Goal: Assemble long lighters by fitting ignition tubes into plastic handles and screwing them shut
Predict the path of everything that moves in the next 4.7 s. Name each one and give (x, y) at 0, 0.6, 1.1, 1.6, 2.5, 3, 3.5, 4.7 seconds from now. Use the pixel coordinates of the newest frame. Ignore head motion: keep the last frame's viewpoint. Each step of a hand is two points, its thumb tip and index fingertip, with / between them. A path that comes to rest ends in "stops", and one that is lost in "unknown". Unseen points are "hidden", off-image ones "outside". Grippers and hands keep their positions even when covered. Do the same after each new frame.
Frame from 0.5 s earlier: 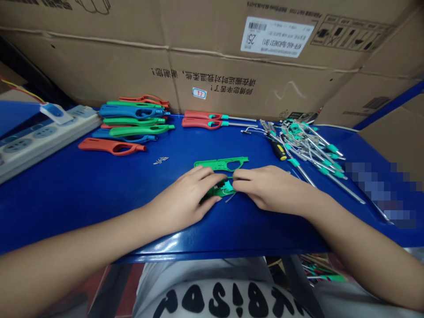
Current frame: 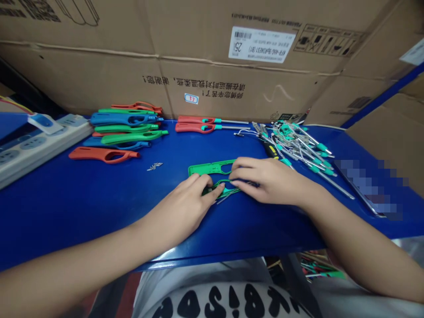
green lighter handle with ignition tube: (222, 189) (222, 187) (222, 188) (220, 189) (210, 192) (212, 191) (222, 189) (222, 189)
small clear gas cartridge: hidden hidden hidden (279, 126) (212, 178) (203, 172) (212, 186) (213, 183)
left hand: (211, 201)/(225, 188) (213, 198)/(216, 189) (213, 198)/(219, 187) (218, 194)/(226, 178) (210, 169)/(219, 167) (212, 176)/(209, 172) (216, 190)/(217, 190) (215, 189)/(216, 185)
right hand: (236, 181)/(234, 182) (304, 128)/(298, 126) (287, 145)/(288, 147) (276, 128)/(278, 132) (222, 185)/(221, 184) (225, 204)/(220, 193) (225, 182)/(229, 182) (222, 178)/(227, 179)

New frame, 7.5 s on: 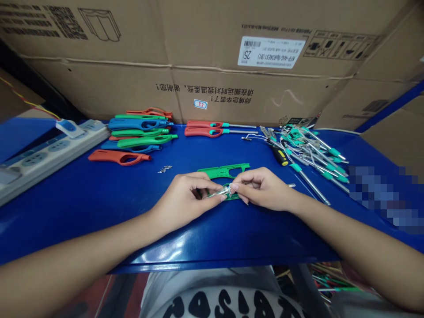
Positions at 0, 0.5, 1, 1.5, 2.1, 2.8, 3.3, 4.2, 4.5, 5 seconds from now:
small clear gas cartridge: (221, 192) (220, 191) (222, 190) (222, 191) (222, 189) (212, 189) (212, 193) stops
left hand: (225, 196)/(227, 191) (224, 195)/(225, 191) (226, 195)/(225, 192) (227, 194)/(225, 193) (227, 194)/(225, 192) (220, 194)/(221, 189) (220, 199)/(219, 192) (218, 196)/(219, 196) stops
right hand: (228, 192)/(233, 197) (227, 189)/(237, 196) (225, 189)/(235, 191) (223, 188)/(234, 192) (225, 186)/(236, 189) (239, 158)/(238, 171) (235, 164)/(237, 173) (235, 197)/(226, 197) (237, 200)/(226, 198) (243, 189)/(238, 188)

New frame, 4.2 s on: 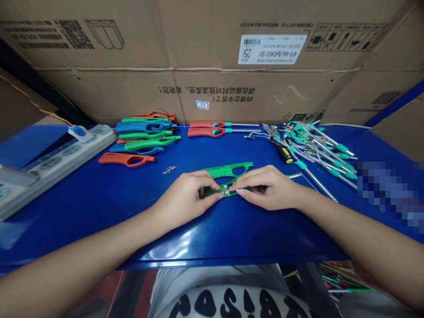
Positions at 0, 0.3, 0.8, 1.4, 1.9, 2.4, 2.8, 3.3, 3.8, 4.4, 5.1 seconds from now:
green handle cover half: (226, 170) (226, 170) (226, 170) (226, 170) (226, 170) (226, 170) (226, 170) (229, 170) (229, 180) (230, 185) (230, 185)
left hand: (222, 195)/(223, 194) (221, 194)/(225, 194) (219, 195)/(222, 194) (228, 206)/(239, 195) (221, 198)/(238, 192) (220, 197)/(238, 192) (218, 195)/(237, 192) (222, 194)/(237, 189) (218, 188)/(225, 177) (219, 194)/(225, 185) (215, 195)/(222, 185)
right hand: (239, 196)/(230, 196) (240, 198)/(230, 196) (247, 187)/(241, 186) (252, 190)/(248, 189) (253, 188)/(247, 190) (253, 187)/(249, 189) (253, 187)/(252, 190) (248, 174)/(245, 174) (243, 172)/(239, 172) (240, 192)/(233, 180) (239, 192)/(232, 179)

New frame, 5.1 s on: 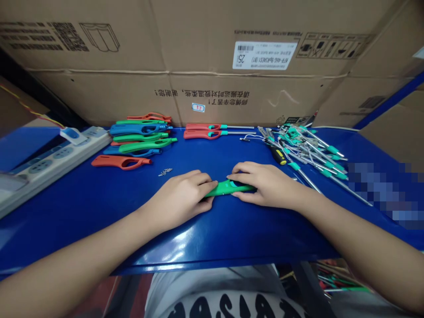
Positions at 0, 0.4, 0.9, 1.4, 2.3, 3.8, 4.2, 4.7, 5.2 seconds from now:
green lighter handle with ignition tube: (226, 191) (224, 185) (224, 177) (223, 183) (221, 190) (213, 174) (217, 184) (212, 184) (213, 190)
green handle cover half: (225, 186) (224, 182) (224, 173) (223, 180) (220, 187) (213, 172) (217, 181) (212, 181) (213, 187)
left hand: (211, 197)/(218, 187) (218, 190)/(222, 184) (216, 184)/(220, 175) (219, 190)/(226, 174) (224, 196)/(231, 185) (213, 182)/(216, 174) (218, 191)/(223, 183) (220, 188)/(219, 194) (218, 195)/(223, 192)
right hand: (235, 194)/(228, 181) (236, 187)/(232, 183) (241, 179)/(241, 175) (240, 180)/(247, 180) (235, 191)/(225, 185) (257, 163)/(251, 160) (240, 183)/(235, 178) (242, 184)/(236, 182) (242, 185)/(236, 184)

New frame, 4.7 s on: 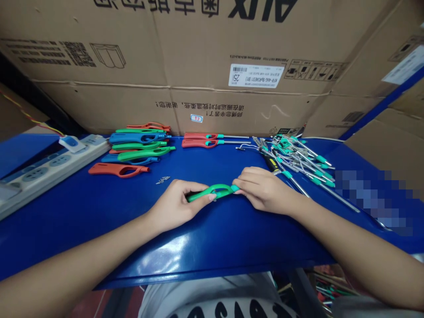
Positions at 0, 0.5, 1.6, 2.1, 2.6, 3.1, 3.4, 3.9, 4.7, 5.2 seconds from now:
green lighter handle with ignition tube: (209, 192) (210, 198) (221, 194) (222, 193) (226, 197) (224, 205) (223, 208) (227, 204) (233, 201) (233, 201)
green handle cover half: (209, 189) (210, 195) (221, 192) (222, 192) (226, 196) (225, 204) (223, 208) (228, 203) (233, 200) (233, 200)
black and yellow screwdriver: (271, 163) (271, 163) (271, 163) (272, 157) (297, 125) (165, 172) (145, 175) (183, 161) (249, 155) (248, 156)
small metal screw: hidden hidden hidden hidden hidden hidden hidden (159, 172) (208, 177) (207, 178)
left hand: (216, 196)/(215, 202) (215, 203)/(220, 200) (214, 201)/(217, 185) (211, 199)/(221, 188) (208, 204)/(221, 192) (212, 217)/(225, 203) (212, 215)/(227, 206) (220, 216)/(230, 201) (210, 179)/(211, 174) (212, 183)/(211, 174)
right hand: (237, 192)/(232, 189) (237, 193)/(232, 192) (245, 189)/(249, 181) (269, 162)/(276, 160) (294, 117)/(291, 125) (188, 166)/(190, 164) (174, 172)/(176, 167) (215, 146)/(212, 148) (262, 138)/(254, 148) (259, 137)/(253, 149)

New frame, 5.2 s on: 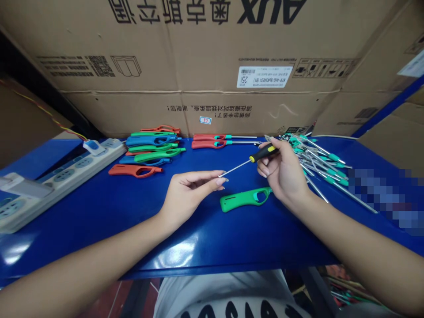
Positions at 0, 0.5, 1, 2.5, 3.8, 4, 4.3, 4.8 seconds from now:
black and yellow screwdriver: (262, 154) (266, 157) (270, 156) (271, 155) (254, 162) (253, 161) (251, 160) (247, 161)
small metal screw: (220, 177) (225, 187) (228, 188) (227, 188) (238, 209) (236, 206) (233, 202) (227, 197)
left hand: (226, 181)/(224, 172) (226, 171)/(230, 191) (230, 184)/(231, 190) (231, 192)/(231, 194) (243, 214)/(241, 214) (242, 211)/(240, 212) (242, 213)/(240, 202) (232, 210)/(240, 194)
right hand: (270, 136)/(264, 148) (273, 140)/(266, 148) (278, 139)/(271, 148) (279, 137)/(275, 147) (241, 189)/(255, 140) (240, 188)/(257, 137) (238, 182)/(255, 138) (234, 181)/(250, 141)

